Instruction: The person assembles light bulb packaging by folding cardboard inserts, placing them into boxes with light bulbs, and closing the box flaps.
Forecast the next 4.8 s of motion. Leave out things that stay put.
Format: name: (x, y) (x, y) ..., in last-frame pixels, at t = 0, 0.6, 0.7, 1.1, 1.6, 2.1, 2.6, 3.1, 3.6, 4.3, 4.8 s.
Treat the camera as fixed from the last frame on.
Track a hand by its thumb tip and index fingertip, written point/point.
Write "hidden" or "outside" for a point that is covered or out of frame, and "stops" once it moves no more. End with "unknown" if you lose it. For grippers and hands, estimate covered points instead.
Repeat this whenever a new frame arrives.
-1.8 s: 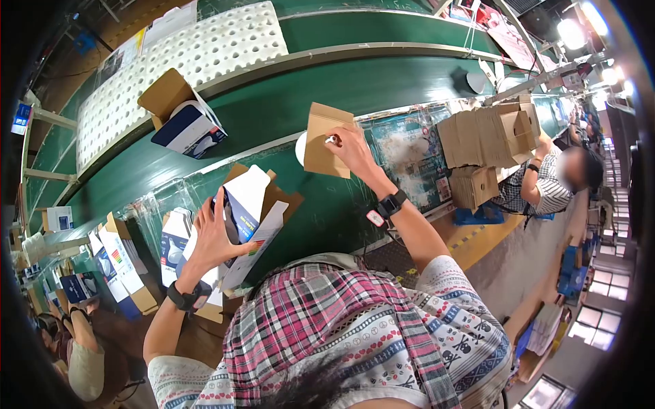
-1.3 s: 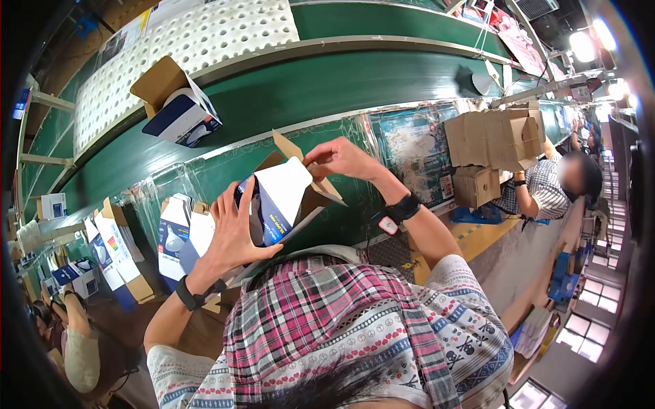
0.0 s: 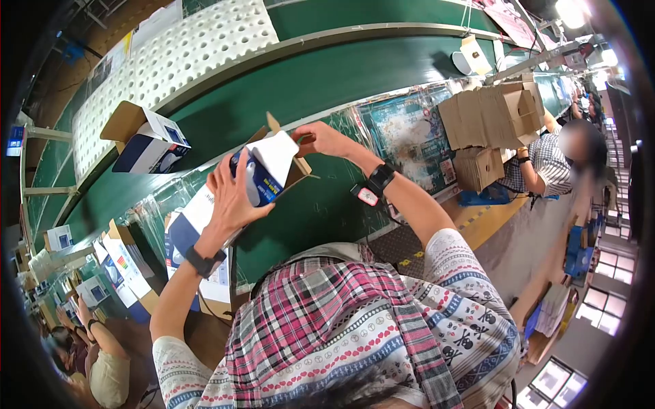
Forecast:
blue and white bulb box: (237, 189) (285, 170) (277, 165) (288, 167) (283, 154) (296, 173) (292, 162) (288, 172) (290, 180) (288, 178) (275, 172)
light bulb with cardboard insert: (290, 148) (329, 145) (326, 151) (331, 154) hidden hidden hidden hidden hidden hidden (274, 173)
left hand: (269, 205)/(246, 151) (313, 184)/(293, 134) (308, 180)/(289, 130) (314, 184)/(296, 133) (307, 167)/(276, 123) (314, 154)/(269, 128) (276, 121)/(265, 116) (266, 129)/(267, 131) (270, 127)/(272, 137) (249, 135)/(256, 140) (238, 162)/(256, 156)
right hand: (300, 151)/(291, 146) (330, 140)/(320, 132) (328, 146)/(318, 135) (323, 154)/(311, 143) (322, 116)/(316, 114) (326, 114)/(310, 131) (316, 104)/(299, 124) (290, 129)/(284, 126) (287, 142)/(294, 138) (287, 134)/(297, 139) (304, 125)/(308, 136)

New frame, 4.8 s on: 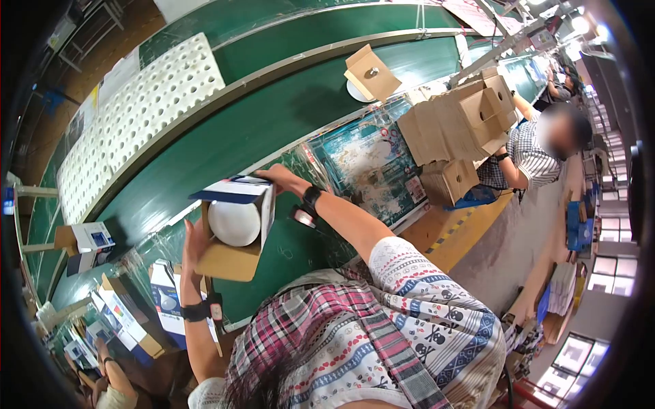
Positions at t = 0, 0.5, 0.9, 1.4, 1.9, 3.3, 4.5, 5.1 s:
blue and white bulb box: (235, 220) (228, 214) (235, 207) (167, 170) (131, 189) (110, 187) (112, 197) (112, 197)
light bulb with cardboard insert: (234, 221) (237, 210) (243, 209) (165, 163) (131, 187) hidden (107, 199) (107, 199)
blue and white bulb box: (172, 300) (172, 300) (172, 300) (172, 300) (184, 304) (186, 296) (227, 285) (239, 296)
left hand: (190, 224)/(209, 212) (215, 203)/(223, 207) (252, 213)/(250, 205) (160, 264)/(142, 262) (172, 290)/(154, 288) (162, 268)/(158, 260) (218, 246)/(217, 236) (252, 306)/(241, 262)
right hand: (256, 171)/(263, 179) (281, 169)/(268, 158) (265, 183)/(265, 177) (217, 135)/(217, 133) (173, 166)/(177, 158) (139, 141)/(138, 139) (241, 266)/(246, 267) (254, 266)/(257, 265)

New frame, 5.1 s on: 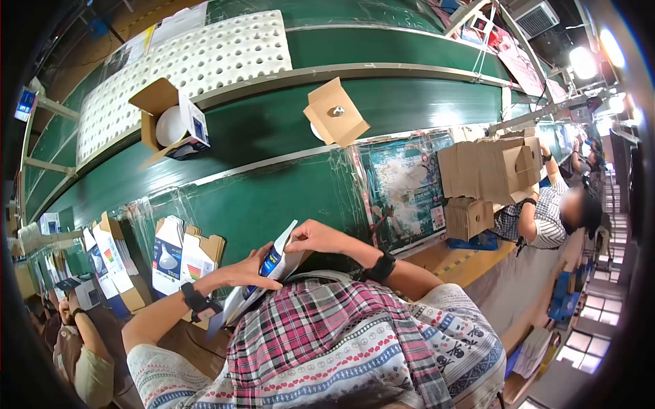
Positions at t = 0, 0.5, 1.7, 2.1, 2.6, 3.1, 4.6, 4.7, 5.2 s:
blue and white bulb box: (261, 274) (259, 246) (285, 222) (288, 227) (295, 230) (297, 234) (298, 208) (298, 209) (291, 197)
light bulb with cardboard insert: (335, 113) (317, 115) (336, 195) (336, 201) (335, 209) hidden hidden hidden hidden
left hand: (277, 286)/(269, 241) (264, 254)/(248, 204) (298, 246)/(287, 191) (307, 245)/(298, 200) (312, 246)/(299, 202) (316, 251)/(304, 207) (307, 223)/(292, 180) (307, 221)/(291, 179) (307, 202)/(276, 167)
right hand: (289, 247)/(290, 247) (317, 111)/(332, 108) (335, 192)/(329, 189) (333, 199)/(326, 195) (330, 210)/(325, 204) (319, 208)/(312, 212) (371, 185)/(369, 166) (369, 181)/(365, 166) (331, 168)/(311, 170)

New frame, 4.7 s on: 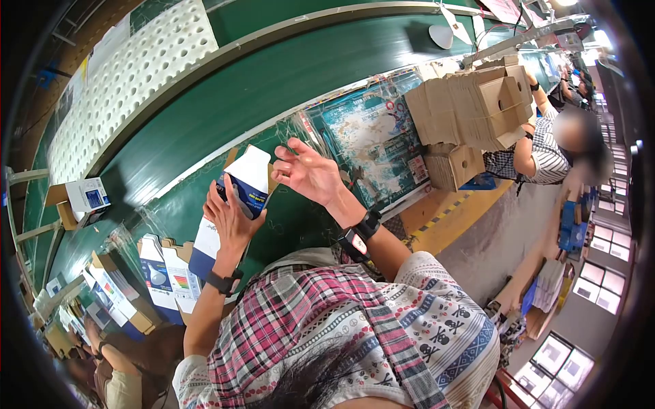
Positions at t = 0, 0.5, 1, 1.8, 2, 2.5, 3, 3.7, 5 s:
blue and white bulb box: (233, 210) (227, 198) (226, 206) (224, 210) (227, 201) (237, 212) (237, 213) (232, 201) (207, 162)
left hand: (260, 211)/(226, 176) (254, 191)/(208, 167) (209, 155)/(201, 155) (205, 160)/(212, 171) (202, 153)/(208, 158) (207, 162)/(210, 157) (208, 162)/(212, 174) (208, 232)/(190, 203) (154, 226)/(142, 217)
right hand: (300, 161)/(292, 143) (271, 148)/(253, 153) (256, 139)/(244, 149) (228, 163)/(230, 162) (227, 148)/(224, 143) (215, 162)/(219, 158) (215, 157)/(225, 163) (212, 141)/(224, 149) (206, 158)/(210, 154)

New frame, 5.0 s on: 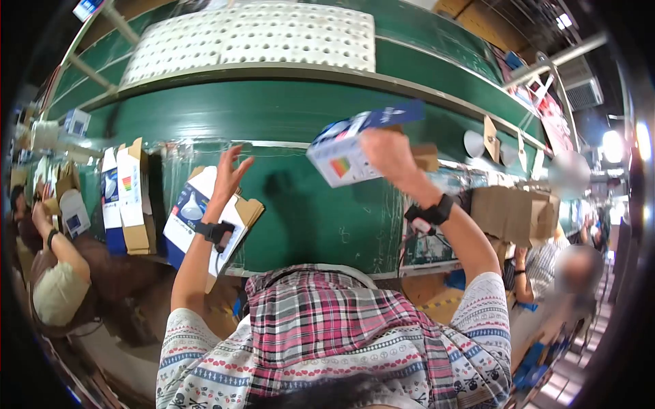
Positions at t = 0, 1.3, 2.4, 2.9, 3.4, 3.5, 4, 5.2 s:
blue and white bulb box: (358, 148) (331, 84) stops
blue and white bulb box: (208, 220) (258, 234) (315, 232) (330, 195) (345, 213) (344, 217) (349, 226) (344, 187)
light bulb with cardboard insert: (483, 141) (483, 141) (481, 132) (457, 134) (425, 192) (420, 197) (425, 218) hidden
left hand: (251, 163)/(240, 148) (247, 190)/(244, 182) (324, 239)/(320, 182) (340, 213)/(337, 152) (361, 241)/(364, 181) (361, 245)/(364, 186) (364, 257)/(372, 200) (367, 172)/(335, 139)
right hand: (369, 144)/(370, 144) (297, 226)/(307, 222) (460, 141)/(461, 134) (455, 137)/(457, 134) (397, 186)/(389, 188) (394, 191)/(387, 193) (395, 216)/(391, 212) (384, 147)/(366, 150)

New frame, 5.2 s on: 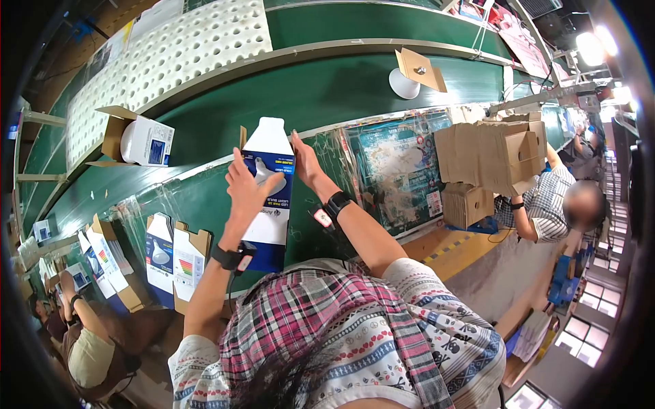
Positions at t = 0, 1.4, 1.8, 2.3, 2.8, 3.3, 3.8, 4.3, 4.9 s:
blue and white bulb box: (264, 194) (254, 185) (250, 190) (239, 202) (195, 203) (187, 88) (150, 123) stops
light bulb with cardboard insert: hidden hidden hidden hidden (191, 185) (189, 87) (149, 114) stops
blue and white bulb box: (174, 261) (174, 261) (174, 261) (174, 261) (174, 261) (174, 261) (171, 261) (163, 269) (217, 273)
left hand: (277, 173)/(235, 150) (251, 148)/(256, 157) (247, 144)/(250, 160) (193, 211)/(201, 209) (235, 193)/(238, 171) (164, 108)/(169, 91) (171, 251)/(145, 243) (145, 232)/(142, 228) (222, 274)/(209, 222)
right hand: (296, 132)/(279, 143) (266, 163)/(271, 155) (266, 164)/(275, 169) (272, 133)/(273, 142) (271, 166)/(262, 161) (227, 125)/(225, 126) (238, 164)/(234, 162) (196, 230)/(197, 223) (242, 255)/(245, 249)

